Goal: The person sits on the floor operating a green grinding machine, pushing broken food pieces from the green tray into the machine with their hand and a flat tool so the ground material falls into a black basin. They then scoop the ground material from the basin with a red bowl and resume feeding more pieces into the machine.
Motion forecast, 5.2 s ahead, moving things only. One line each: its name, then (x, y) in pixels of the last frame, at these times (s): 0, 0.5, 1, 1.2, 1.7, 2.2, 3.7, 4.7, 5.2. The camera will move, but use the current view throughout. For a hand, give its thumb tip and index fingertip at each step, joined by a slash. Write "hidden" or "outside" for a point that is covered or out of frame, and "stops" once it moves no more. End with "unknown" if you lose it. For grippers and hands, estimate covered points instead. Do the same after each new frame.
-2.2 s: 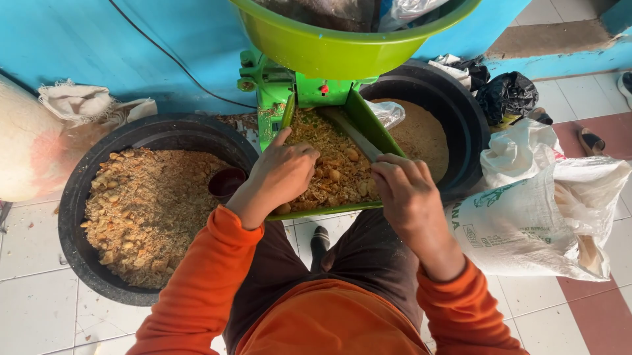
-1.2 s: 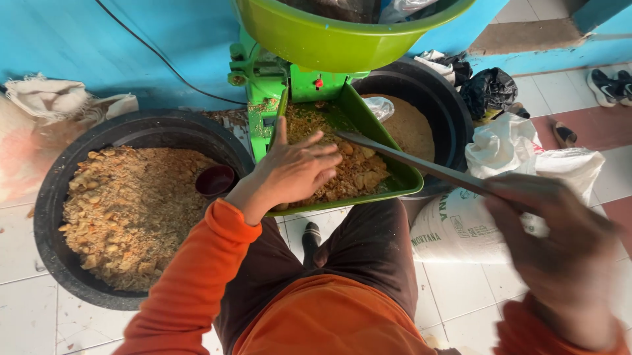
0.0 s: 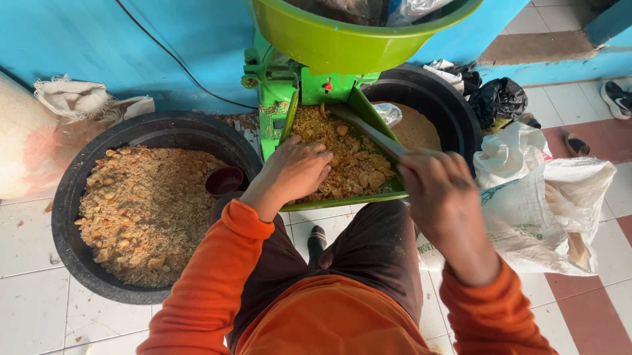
flat wooden spatula: (384, 141) (380, 144) (357, 145) (385, 151) (377, 148) (407, 152) (408, 179) (361, 139) (376, 142)
batch of broken food pieces: (340, 158) (338, 158) (332, 158) (340, 160) (340, 158) (343, 159) (334, 164) (325, 162) (331, 161)
left hand: (326, 168)/(323, 162) (325, 167)/(323, 161) (325, 167)/(321, 162) (335, 173)/(328, 162) (337, 172)/(330, 156) (349, 169)/(340, 156) (330, 153)/(322, 151) (309, 159)/(300, 165) (316, 156)/(304, 163)
right hand: (404, 167)/(407, 160) (393, 165)/(396, 159) (363, 164)/(365, 158) (418, 181)/(423, 173) (397, 176)/(398, 168) (444, 177)/(451, 168) (457, 213)/(464, 203) (366, 164)/(366, 154) (390, 165)/(390, 155)

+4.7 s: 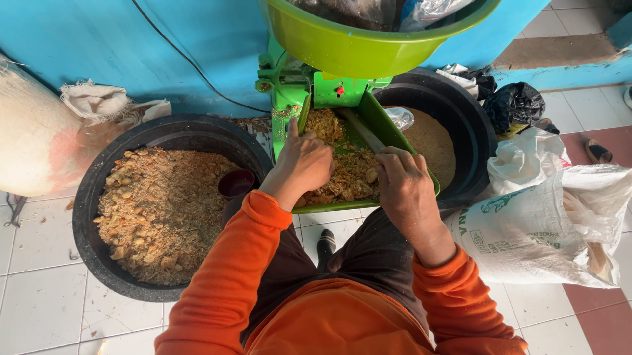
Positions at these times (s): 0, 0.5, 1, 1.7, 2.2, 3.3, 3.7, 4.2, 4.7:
flat wooden spatula: (374, 143) (390, 146) (487, 194) (409, 152) (391, 151) (376, 158) (371, 148) (422, 163) (381, 152)
left hand: (323, 162)/(313, 169) (329, 160)/(317, 166) (353, 169)/(345, 168) (334, 155)/(327, 148) (333, 153)/(320, 154) (329, 154)/(316, 160) (334, 157)/(327, 151) (342, 153)/(322, 163) (320, 158)/(311, 167)
right hand: (379, 168)/(380, 157) (404, 169)/(404, 159) (580, 227)/(580, 213) (435, 179)/(435, 172) (401, 177)/(402, 164) (388, 188)/(390, 175) (376, 175)/(375, 160) (477, 215)/(481, 198) (393, 183)/(391, 173)

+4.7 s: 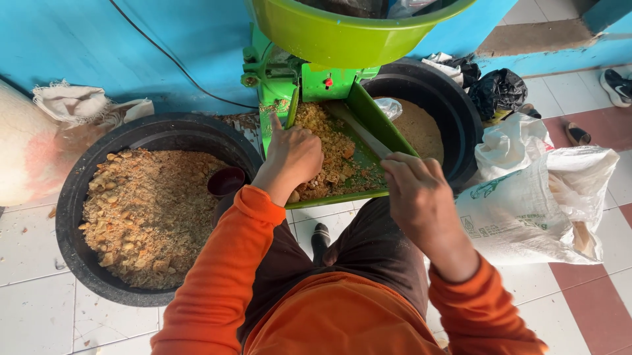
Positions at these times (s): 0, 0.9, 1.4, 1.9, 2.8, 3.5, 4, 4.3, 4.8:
flat wooden spatula: (374, 143) (446, 168) (394, 140) (388, 139) (409, 148) (398, 134) (438, 143) (443, 145) (377, 168)
batch of broken food pieces: (327, 149) (328, 146) (330, 133) (330, 130) (341, 139) (327, 125) (322, 127) (323, 140) (325, 121)
left hand: (312, 151)/(303, 161) (299, 177)/(297, 173) (289, 173)/(285, 178) (289, 173)/(287, 173) (330, 122)/(316, 126) (352, 178)/(368, 172) (378, 175)/(394, 173) (324, 138)/(328, 137) (291, 174)/(286, 179)
right hand: (388, 173)/(386, 163) (516, 213)/(516, 195) (423, 173)/(420, 162) (403, 164)/(401, 154) (446, 184)/(446, 171) (426, 165)/(426, 154) (508, 188)/(512, 171) (523, 191)/(528, 177) (430, 207)/(433, 190)

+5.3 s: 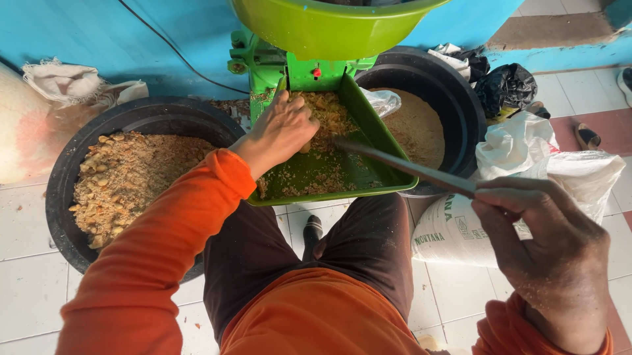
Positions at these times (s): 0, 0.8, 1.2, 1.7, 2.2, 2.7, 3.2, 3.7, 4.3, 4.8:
flat wooden spatula: (413, 169) (359, 148) (367, 147) (368, 135) (375, 135) (355, 135) (396, 165) (376, 149) (371, 142) (367, 138)
batch of broken food pieces: (322, 118) (312, 110) (310, 112) (314, 113) (316, 115) (313, 116) (324, 117) (320, 111) (316, 109) (314, 110)
left hand: (295, 131)/(301, 127) (285, 129)/(286, 131) (289, 124)/(297, 113) (288, 125)/(299, 112) (287, 122)/(300, 109) (287, 124)/(297, 113) (309, 103)/(307, 104) (310, 139)/(305, 122) (317, 133)/(293, 125) (313, 135)/(284, 138)
right hand: (473, 208)/(487, 198) (382, 175)/(394, 176) (395, 175)/(412, 178) (393, 163)/(406, 166) (403, 157)/(419, 160) (364, 163)/(374, 163) (440, 208)/(454, 202) (396, 176)/(407, 175) (391, 171)/(401, 172) (387, 166)/(397, 166)

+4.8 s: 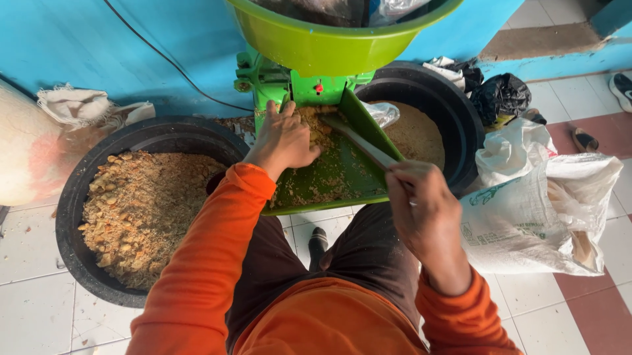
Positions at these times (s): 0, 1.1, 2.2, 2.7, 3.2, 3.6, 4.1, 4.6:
flat wooden spatula: (369, 149) (353, 156) (393, 171) (360, 157) (353, 179) (332, 168) (339, 162) (363, 160)
batch of broken food pieces: (317, 124) (310, 132) (323, 122) (312, 122) (300, 125) (303, 121) stops
left hand: (316, 148)/(288, 152) (287, 149)/(286, 154) (301, 131)/(300, 139) (292, 141)/(288, 154) (285, 119)/(290, 106) (284, 125)/(290, 114) (291, 133)/(287, 139) (290, 138)/(283, 143)
right hand: (389, 175)/(398, 175) (370, 185)/(381, 186) (436, 203)/(455, 202) (375, 191)/(386, 191) (381, 212)/(395, 209) (345, 197)/(353, 195) (354, 194)/(363, 194) (378, 188)/(386, 189)

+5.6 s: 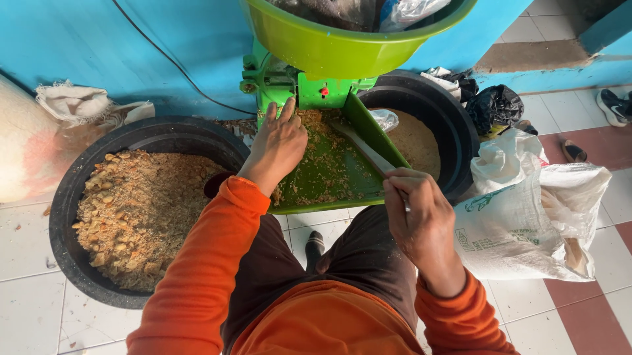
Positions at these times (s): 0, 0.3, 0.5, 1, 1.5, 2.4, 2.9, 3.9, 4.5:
flat wooden spatula: (371, 154) (364, 150) (372, 167) (341, 162) (347, 152) (362, 147) (364, 153) (394, 156) (242, 61)
batch of broken food pieces: (317, 123) (314, 125) (308, 126) (291, 121) (311, 114) (316, 115) (314, 114) hidden (304, 123)
left hand: (293, 138)/(289, 142) (295, 127)/(302, 115) (287, 129)/(297, 112) (284, 178)/(278, 184) (292, 167)/(287, 168) (291, 153)/(288, 161) (297, 152)/(298, 159) (357, 169)/(358, 134) (288, 108)/(305, 103)
right hand: (387, 183)/(397, 185) (369, 173)/(380, 173) (422, 196)/(436, 190) (368, 194)/(376, 188) (362, 184)/(372, 183) (373, 181)/(380, 176) (387, 181)/(396, 176) (428, 167)/(449, 164) (362, 184)/(340, 202)

